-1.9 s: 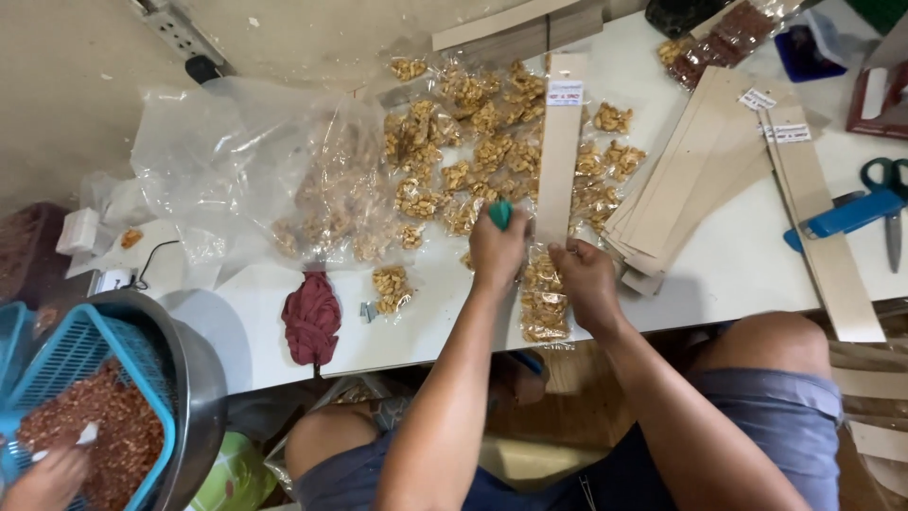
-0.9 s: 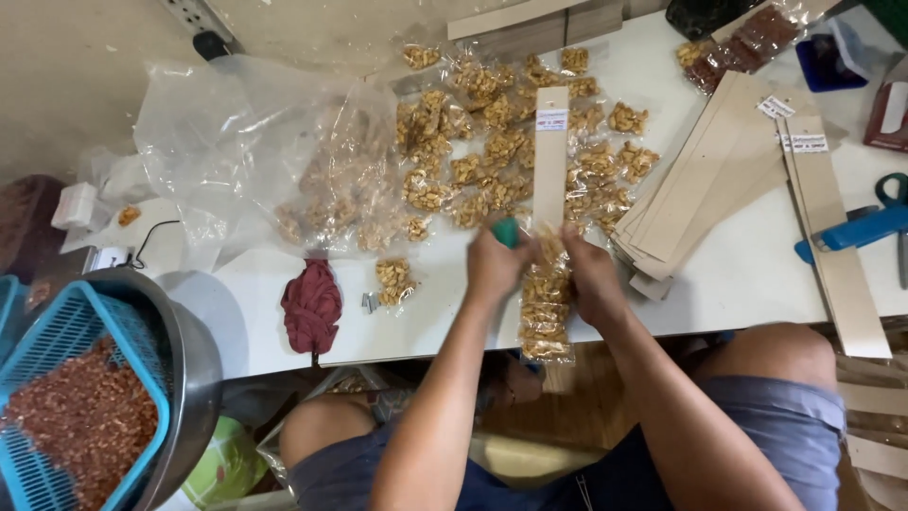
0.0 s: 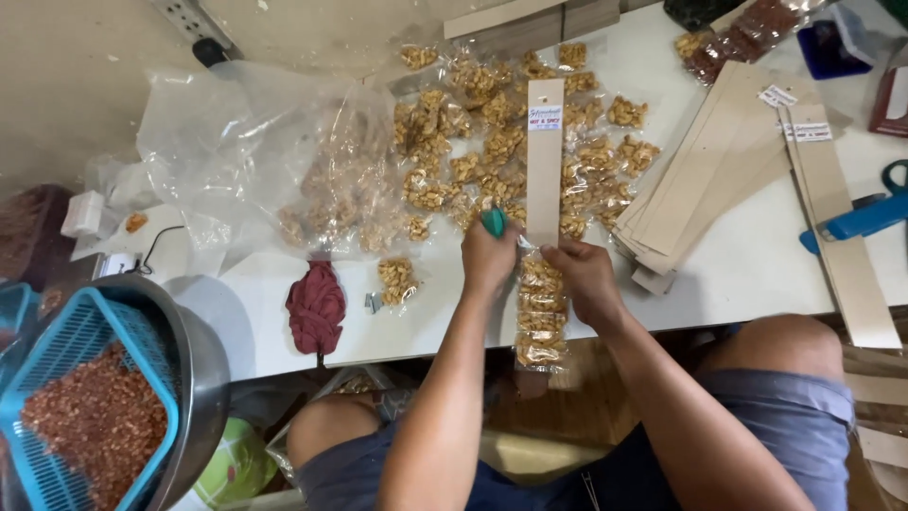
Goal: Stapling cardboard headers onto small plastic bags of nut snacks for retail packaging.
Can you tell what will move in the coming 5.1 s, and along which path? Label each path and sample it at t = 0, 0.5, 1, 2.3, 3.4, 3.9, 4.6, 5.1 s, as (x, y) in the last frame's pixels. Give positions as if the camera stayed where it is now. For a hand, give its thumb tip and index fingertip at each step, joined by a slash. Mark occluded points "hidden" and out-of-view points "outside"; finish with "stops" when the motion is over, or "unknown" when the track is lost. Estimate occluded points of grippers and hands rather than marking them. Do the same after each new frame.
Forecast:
small green stapler: (492, 221) (499, 219) (499, 205) (450, 204) (517, 168) (526, 166) (537, 208) (515, 162)
labeled cardboard strip with nut bags: (542, 224) (558, 212) (552, 220) (548, 231) (552, 223) (584, 228) (579, 219) (574, 226)
left hand: (523, 223)/(508, 225) (521, 226)/(508, 230) (525, 205)/(514, 199) (479, 228)/(464, 213) (538, 136)/(546, 154) (553, 187)/(534, 168) (567, 230)/(556, 217) (552, 156)/(544, 176)
right hand: (536, 245)/(541, 242) (556, 241)/(560, 237) (591, 178)/(573, 217) (558, 221)/(554, 223) (566, 216)/(559, 220) (600, 221)/(594, 225) (577, 191)/(580, 201) (590, 207)/(586, 214)

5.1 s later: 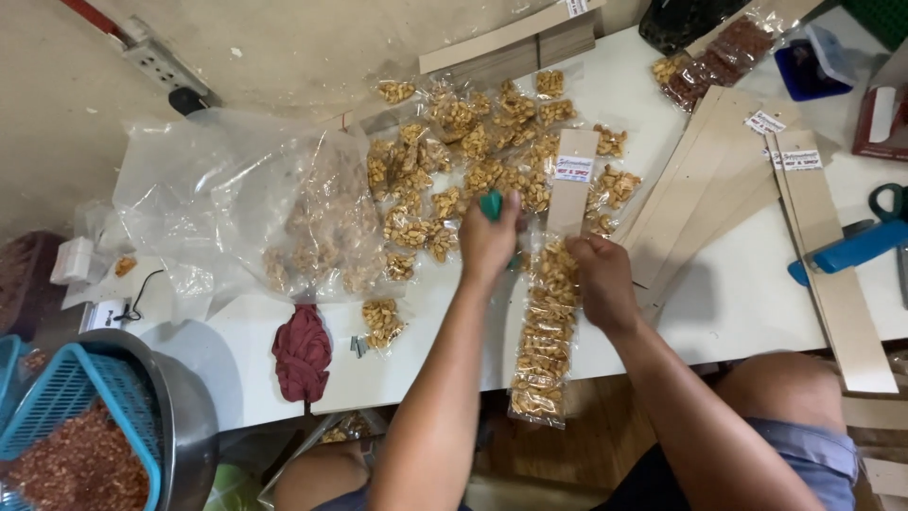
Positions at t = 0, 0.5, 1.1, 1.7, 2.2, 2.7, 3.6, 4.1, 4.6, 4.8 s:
small green stapler: (491, 206) (508, 222) (502, 206) (449, 237) (476, 198) (507, 219) (485, 261) (489, 219) (498, 213) (507, 215)
labeled cardboard strip with nut bags: (556, 264) (553, 268) (542, 278) (548, 289) (539, 288) (553, 285) (553, 306) (547, 300) stops
left hand: (527, 199)/(521, 218) (545, 240)/(529, 225) (522, 175)/(529, 200) (464, 248)/(444, 240) (496, 233)/(490, 204) (547, 229)/(523, 220) (496, 266)/(487, 261) (529, 229)/(517, 214) (525, 238)/(512, 221) (534, 237)/(523, 218)
right hand: (571, 244)/(568, 251) (560, 242)/(562, 244) (549, 250)/(548, 253) (558, 244)/(556, 239) (577, 212)/(539, 236) (557, 232)/(560, 239) (560, 239)/(559, 243) (603, 209)/(569, 239) (538, 236)/(552, 226) (554, 236)/(555, 240)

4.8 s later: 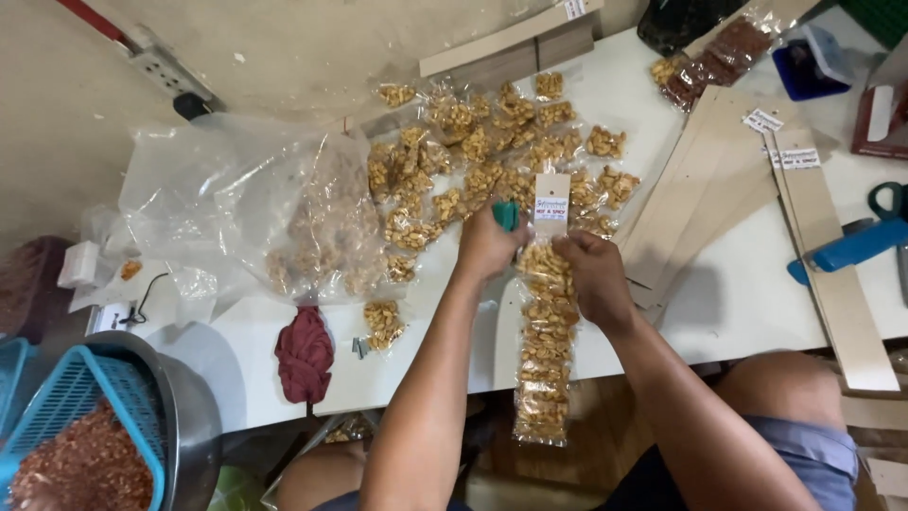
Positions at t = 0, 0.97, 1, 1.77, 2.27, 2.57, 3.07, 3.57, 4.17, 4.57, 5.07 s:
small green stapler: (505, 216) (498, 190) (498, 193) (450, 413) (446, 418) (435, 421) (437, 412) (467, 415) (489, 421) (442, 371) (445, 372)
labeled cardboard strip with nut bags: (546, 298) (541, 308) (540, 312) (783, 239) outside outside hidden hidden hidden hidden hidden
left hand: (533, 237)/(522, 219) (519, 167)/(528, 185) (520, 167)/(529, 186) (454, 387)/(466, 395) (463, 393)/(464, 409) (448, 394)/(450, 405) (452, 383)/(453, 394) (486, 397)/(479, 384) (502, 432)/(503, 404) (455, 364)/(460, 358) (457, 362)/(464, 360)
right hand: (552, 236)/(553, 239) (544, 242)/(543, 244) (544, 245)/(544, 246) outside outside outside outside outside (502, 209)/(520, 175) (506, 151)/(543, 124) (483, 262)/(514, 228)

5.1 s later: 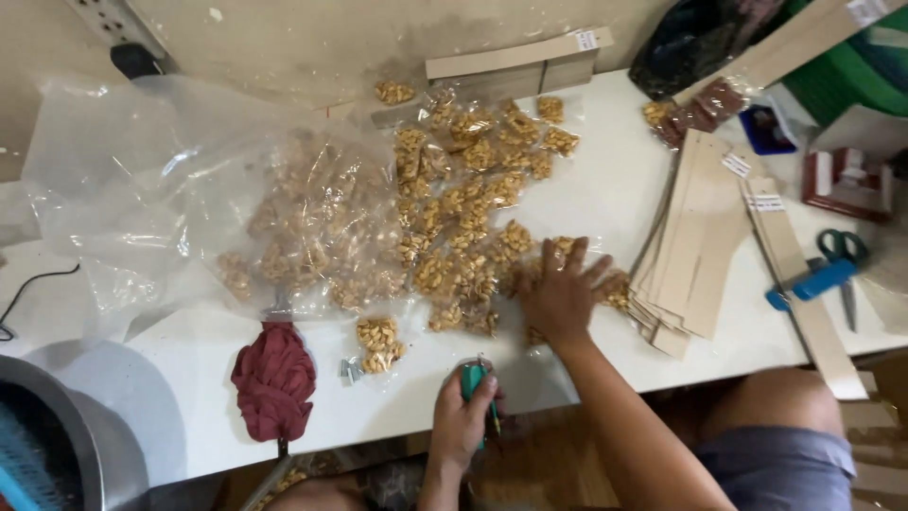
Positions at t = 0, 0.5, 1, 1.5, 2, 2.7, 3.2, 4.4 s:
small green stapler: (475, 386) (472, 400) (475, 416) (485, 345) (528, 353) (477, 352) (484, 329) (546, 284)
labeled cardboard strip: (799, 284) (792, 274) (703, 233) (558, 213) (548, 258) (535, 226) (474, 226) (575, 209)
small bag of nuts: (533, 335) (533, 335) (533, 335) (527, 348) (569, 364) (544, 386) (542, 391) (594, 360)
left hand: (491, 375)/(492, 373) (487, 379)/(490, 378) (488, 394)/(491, 396) (507, 355)/(471, 337) (555, 374)/(530, 346) (513, 352)/(491, 341) (493, 299)/(503, 306) (572, 273)/(560, 276)
right hand: (509, 271)/(541, 239) (795, 336)/(846, 347) (759, 307)/(775, 302) (591, 320)/(597, 305) (564, 323)/(556, 330) (541, 349)/(542, 325) (527, 365)/(532, 339) (593, 336)/(596, 315)

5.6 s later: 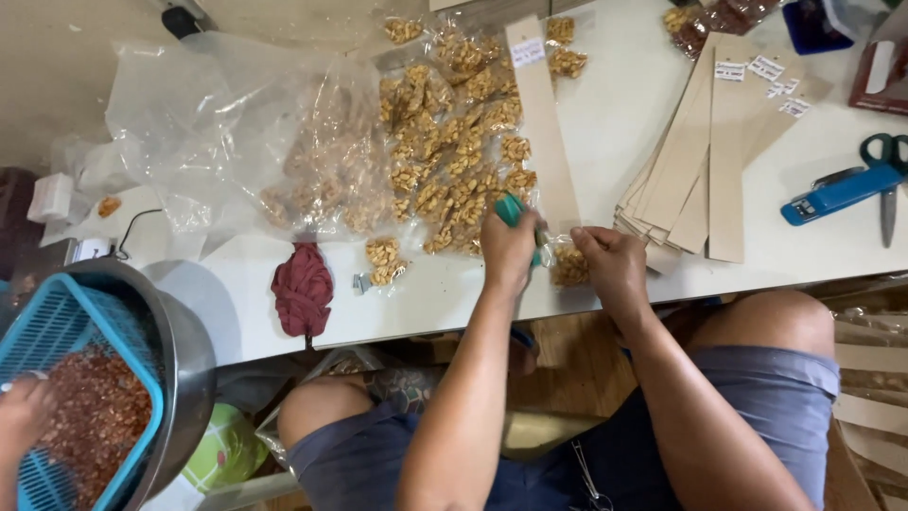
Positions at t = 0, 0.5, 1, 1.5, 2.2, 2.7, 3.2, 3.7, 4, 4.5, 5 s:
small green stapler: (512, 216) (510, 203) (471, 241) (459, 238) (501, 262) (488, 219) (405, 225) (486, 246) (484, 244) (466, 208) (461, 234)
labeled cardboard strip: (543, 142) (525, 128) (672, 124) (676, 130) (569, 130) (495, 147) (527, 189) (534, 166) (534, 169) (534, 165) (540, 175)
small bag of nuts: (570, 264) (561, 272) (639, 294) (634, 293) (552, 284) hidden hidden hidden hidden hidden hidden
small bag of nuts: (382, 253) (382, 253) (382, 253) (382, 253) (382, 253) (382, 253) (435, 226) (537, 268) stops
left hand: (540, 214)/(536, 215) (524, 192)/(526, 201) (476, 257)/(466, 240) (475, 249)/(464, 236) (530, 258)/(520, 265) (494, 191)/(501, 205) (432, 239)/(418, 228) (517, 257)/(504, 254) (512, 256)/(499, 250) (489, 192)/(496, 208) (469, 230)/(454, 233)
right hand: (568, 228)/(571, 231) (561, 240)/(564, 234) (633, 227)/(635, 229) (627, 225)/(614, 232) (559, 231)/(557, 235) (532, 252)/(535, 244) (548, 221)/(542, 235) (539, 243)/(542, 230) (541, 252)/(544, 231) (547, 236)/(541, 239) (550, 230)/(547, 220)

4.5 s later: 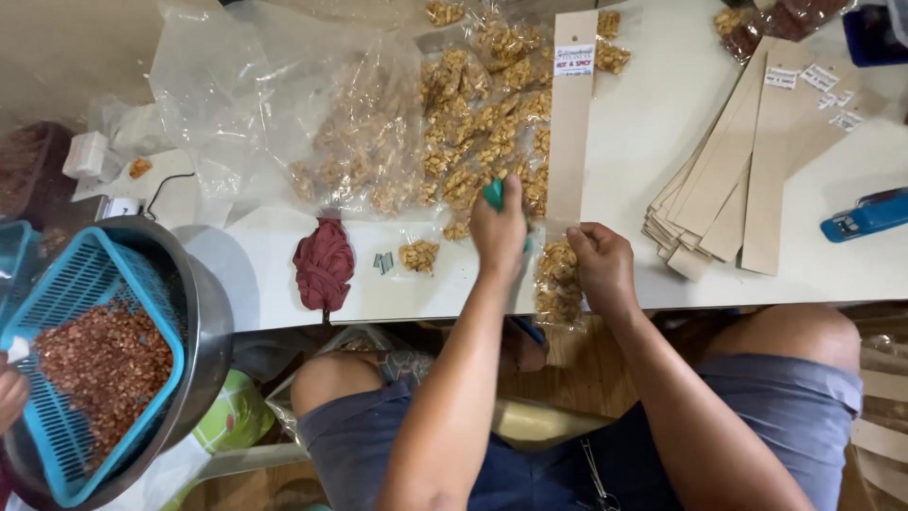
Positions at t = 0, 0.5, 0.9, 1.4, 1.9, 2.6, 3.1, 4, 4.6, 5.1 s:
small green stapler: (497, 197) (488, 223) (478, 204) (485, 211) (511, 201) (514, 175) (562, 188) (510, 186) (541, 164) (519, 157)
labeled cardboard strip: (569, 159) (573, 170) (565, 180) (564, 196) (564, 188) (562, 184) (543, 180) (567, 196) (562, 197) (553, 201)
small bag of nuts: (417, 255) (417, 255) (520, 237) (522, 220) (565, 236) (559, 235) hidden hidden hidden hidden
left hand: (522, 183)/(527, 200) (496, 219)/(481, 222) (505, 220)/(491, 210) (514, 221)/(502, 219) (543, 221)/(526, 209) (524, 178)/(520, 182) (536, 196)/(552, 183) (536, 194)/(514, 184) (549, 189)/(543, 159) (537, 124)/(547, 141)
right hand: (575, 232)/(569, 235) (578, 227)/(575, 216) (587, 189)/(568, 212) (578, 199)/(562, 215) (568, 221)/(565, 228) (565, 217)/(565, 220) (547, 215)/(548, 193) (566, 206)/(564, 199) (571, 192)/(567, 203) (566, 205)/(568, 205)

